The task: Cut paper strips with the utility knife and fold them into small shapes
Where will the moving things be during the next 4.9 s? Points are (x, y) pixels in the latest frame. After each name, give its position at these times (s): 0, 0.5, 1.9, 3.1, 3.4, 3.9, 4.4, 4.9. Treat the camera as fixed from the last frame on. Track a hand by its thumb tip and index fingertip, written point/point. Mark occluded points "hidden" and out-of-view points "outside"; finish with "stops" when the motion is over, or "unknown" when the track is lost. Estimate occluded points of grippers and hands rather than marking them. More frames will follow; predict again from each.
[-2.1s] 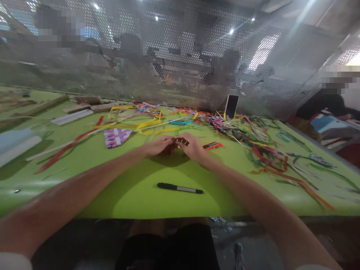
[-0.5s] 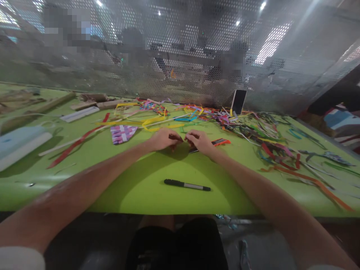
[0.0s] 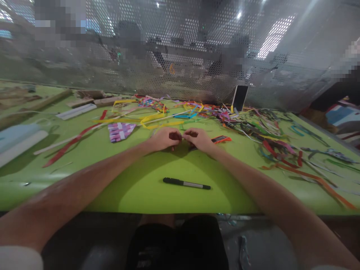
left hand: (179, 142)/(180, 142) (180, 140)/(179, 140) (181, 133)/(179, 142) (182, 140)/(179, 143) (181, 143)/(179, 145) (181, 144)/(179, 146) (181, 138)/(179, 140) (186, 133)/(174, 128)
right hand: (178, 135)/(183, 138) (182, 132)/(184, 135) (182, 135)/(181, 131) (180, 138)/(181, 137) (182, 138)/(180, 138) (180, 139)/(180, 139) (183, 140)/(183, 140) (177, 139)/(182, 138)

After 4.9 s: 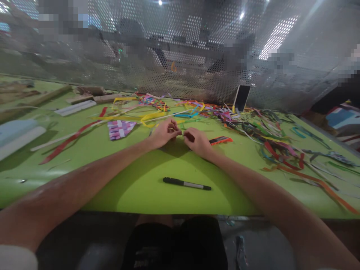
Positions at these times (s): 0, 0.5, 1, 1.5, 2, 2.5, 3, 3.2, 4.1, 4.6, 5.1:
left hand: (187, 132)/(175, 127) (184, 137)/(180, 133) (179, 136)/(180, 132) (181, 138)/(182, 138) (181, 139)/(181, 139) (182, 141)/(180, 140) (182, 137)/(181, 137) (182, 137)/(181, 137) (183, 141)/(180, 135) (182, 138)/(180, 135) (178, 136)/(179, 136)
right hand: (178, 138)/(183, 137) (183, 137)/(184, 138) (181, 137)/(183, 137) (182, 135)/(185, 135) (184, 135)/(184, 136) (184, 136)/(184, 137) (184, 135)/(184, 136) (184, 135)/(184, 136) (183, 136)/(183, 137) (187, 132)/(187, 134) (190, 128)/(192, 130)

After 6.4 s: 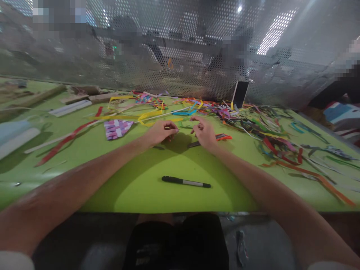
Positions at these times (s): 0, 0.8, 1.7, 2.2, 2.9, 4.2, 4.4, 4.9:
thin green paper strip: (186, 128) (189, 124) (191, 126) (184, 130) (183, 132) (182, 135) (181, 136) (182, 139)
left hand: (179, 132)/(176, 132) (168, 121)/(166, 122) (175, 128)/(175, 125) (181, 132)/(181, 130) (179, 133)/(178, 134) (178, 136)/(179, 136) (179, 138)/(179, 137) (178, 139)/(178, 139)
right hand: (190, 125)/(189, 120) (194, 119)/(197, 122) (188, 124)/(191, 126) (182, 131)/(184, 132) (184, 133)/(183, 128) (182, 137)/(181, 137) (181, 138)/(182, 138) (184, 138)/(185, 139)

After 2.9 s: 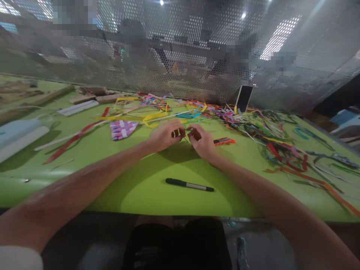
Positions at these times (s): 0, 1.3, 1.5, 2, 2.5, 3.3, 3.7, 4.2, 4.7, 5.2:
thin green paper strip: (187, 134) (186, 138) (185, 138) (185, 142) (185, 137) (183, 141) (184, 139) stops
right hand: (188, 135)/(187, 131) (186, 139)/(185, 139) (185, 140)/(185, 140) (187, 141)/(188, 142) (186, 136)/(185, 137) (185, 138)/(186, 138) (184, 138)/(185, 138) (188, 137)/(190, 138) (186, 138)/(186, 138) (187, 139)/(190, 139)

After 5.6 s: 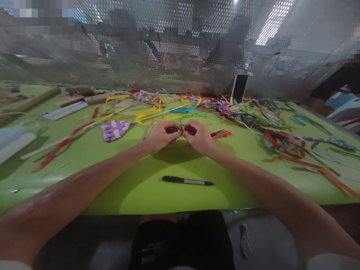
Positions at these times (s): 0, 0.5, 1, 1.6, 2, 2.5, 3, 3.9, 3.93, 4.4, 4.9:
thin green paper strip: (183, 130) (185, 131) (184, 130) (182, 131) (184, 131) (188, 126) (188, 125) (183, 125) stops
left hand: (180, 135)/(181, 135) (181, 137)/(181, 135) (169, 119)/(173, 118) (184, 132)/(179, 134) (182, 128)/(178, 129) (166, 111)/(161, 114) (165, 114)/(162, 116) (181, 129)/(178, 132) (181, 128)/(179, 131) (181, 132)/(180, 129) (179, 131)/(179, 133)
right hand: (181, 132)/(186, 133) (188, 128)/(191, 128) (181, 128)/(187, 129) (185, 135)/(185, 134) (186, 132)/(188, 130) (184, 124)/(188, 125) (187, 126)/(191, 126) (184, 127)/(187, 124) (184, 127)/(187, 124) (179, 129)/(183, 124) (182, 128)/(182, 124)

